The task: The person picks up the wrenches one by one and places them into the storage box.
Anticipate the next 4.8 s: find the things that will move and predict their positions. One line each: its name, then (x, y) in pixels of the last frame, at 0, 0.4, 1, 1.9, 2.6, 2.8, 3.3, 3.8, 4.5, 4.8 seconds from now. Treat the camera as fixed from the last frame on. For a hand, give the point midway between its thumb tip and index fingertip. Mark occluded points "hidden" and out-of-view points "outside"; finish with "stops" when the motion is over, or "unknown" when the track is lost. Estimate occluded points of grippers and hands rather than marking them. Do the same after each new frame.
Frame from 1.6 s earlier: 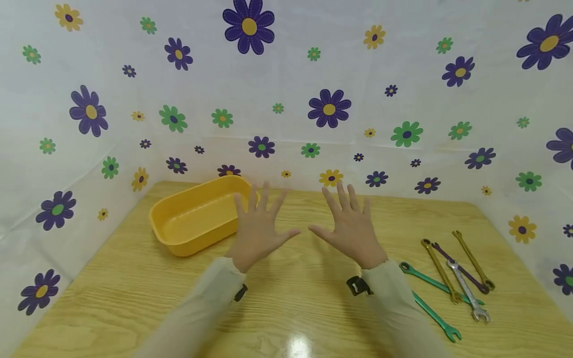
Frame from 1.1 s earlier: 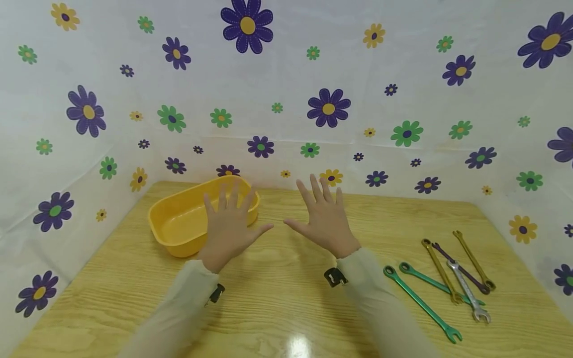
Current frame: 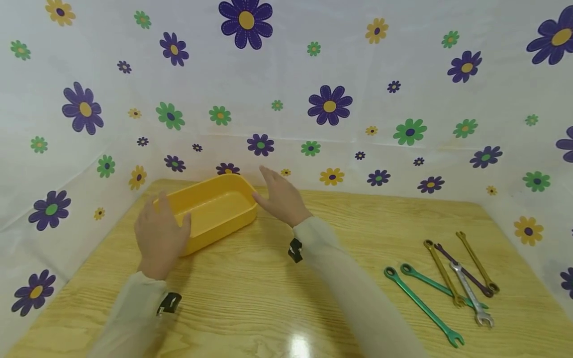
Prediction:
yellow plastic storage box: (204, 214) (204, 214) (201, 214) (203, 214) (207, 207) (215, 203) (244, 203) (269, 217) (287, 237) (289, 241)
left hand: (173, 202) (157, 206) (153, 216) (157, 239) (158, 227) (163, 220) (187, 211) (210, 219) (227, 235) (228, 239)
right hand: (250, 180) (246, 182) (243, 190) (249, 194) (256, 191) (263, 192) (293, 204) (316, 221) (333, 243) (335, 246)

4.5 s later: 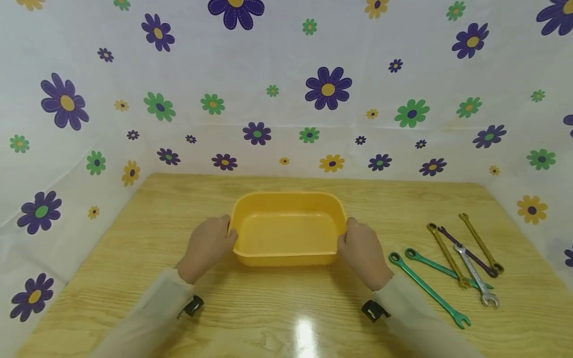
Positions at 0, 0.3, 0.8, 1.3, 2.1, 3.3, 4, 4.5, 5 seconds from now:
left hand: (226, 229) (228, 233) (230, 236) (231, 208) (246, 197) stops
right hand: (335, 233) (337, 236) (339, 238) (340, 226) (346, 219) (425, 213) (434, 220) (441, 226) (452, 242)

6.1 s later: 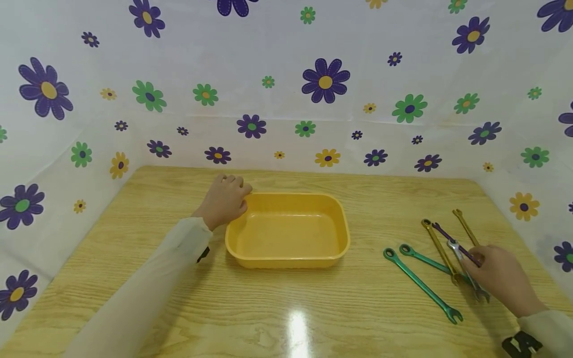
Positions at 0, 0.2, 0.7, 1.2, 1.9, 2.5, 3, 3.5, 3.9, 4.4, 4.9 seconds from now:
silver open-end wrench: (468, 270) (468, 270) (468, 270) (468, 270) (467, 269) (468, 267) (468, 266) (474, 259) (471, 244) (451, 218) (412, 204)
right hand: (444, 255) (443, 257) (441, 259) (442, 261) (442, 262) (444, 263) (445, 261) (448, 256) (446, 241) (429, 217) (392, 204)

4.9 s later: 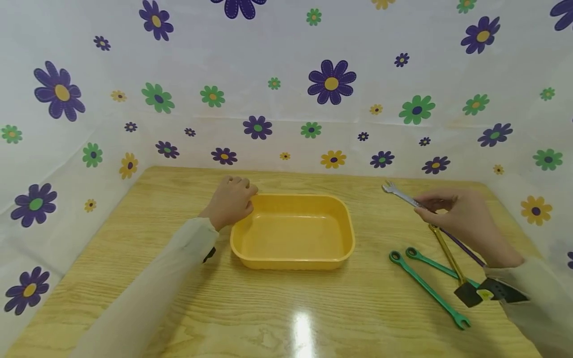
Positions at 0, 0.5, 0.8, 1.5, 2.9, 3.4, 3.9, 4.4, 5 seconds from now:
silver open-end wrench: (418, 206) (366, 193) (336, 190) (293, 195) (286, 218) stops
right hand: (398, 206) (351, 195) (322, 193) (283, 199) (277, 218) (277, 220) (280, 222) (279, 219) (278, 217)

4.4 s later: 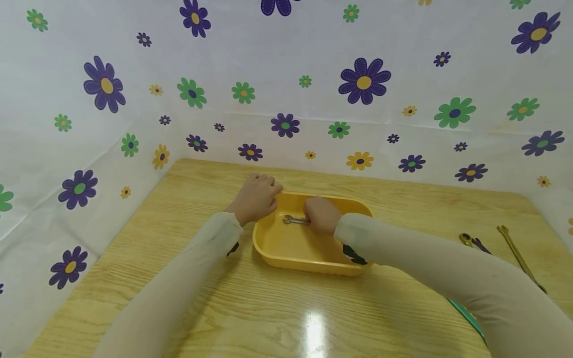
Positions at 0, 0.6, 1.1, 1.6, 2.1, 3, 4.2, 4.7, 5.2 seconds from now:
right hand: (301, 218) (301, 216) (299, 217) (314, 206) (355, 198) (437, 209) (427, 270) (426, 280) (427, 285)

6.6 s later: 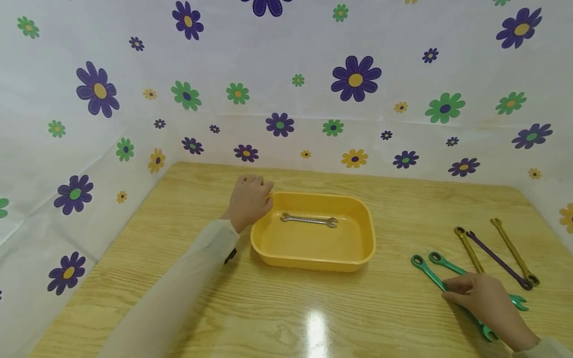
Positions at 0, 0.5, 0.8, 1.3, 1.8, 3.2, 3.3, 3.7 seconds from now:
green ratchet wrench: (453, 296) (454, 296) (454, 295) (456, 286) (456, 272) (411, 221) (403, 218) (375, 211)
right hand: (423, 284) (425, 283) (425, 283) (428, 280) (423, 267) (385, 219) (378, 217) (354, 210)

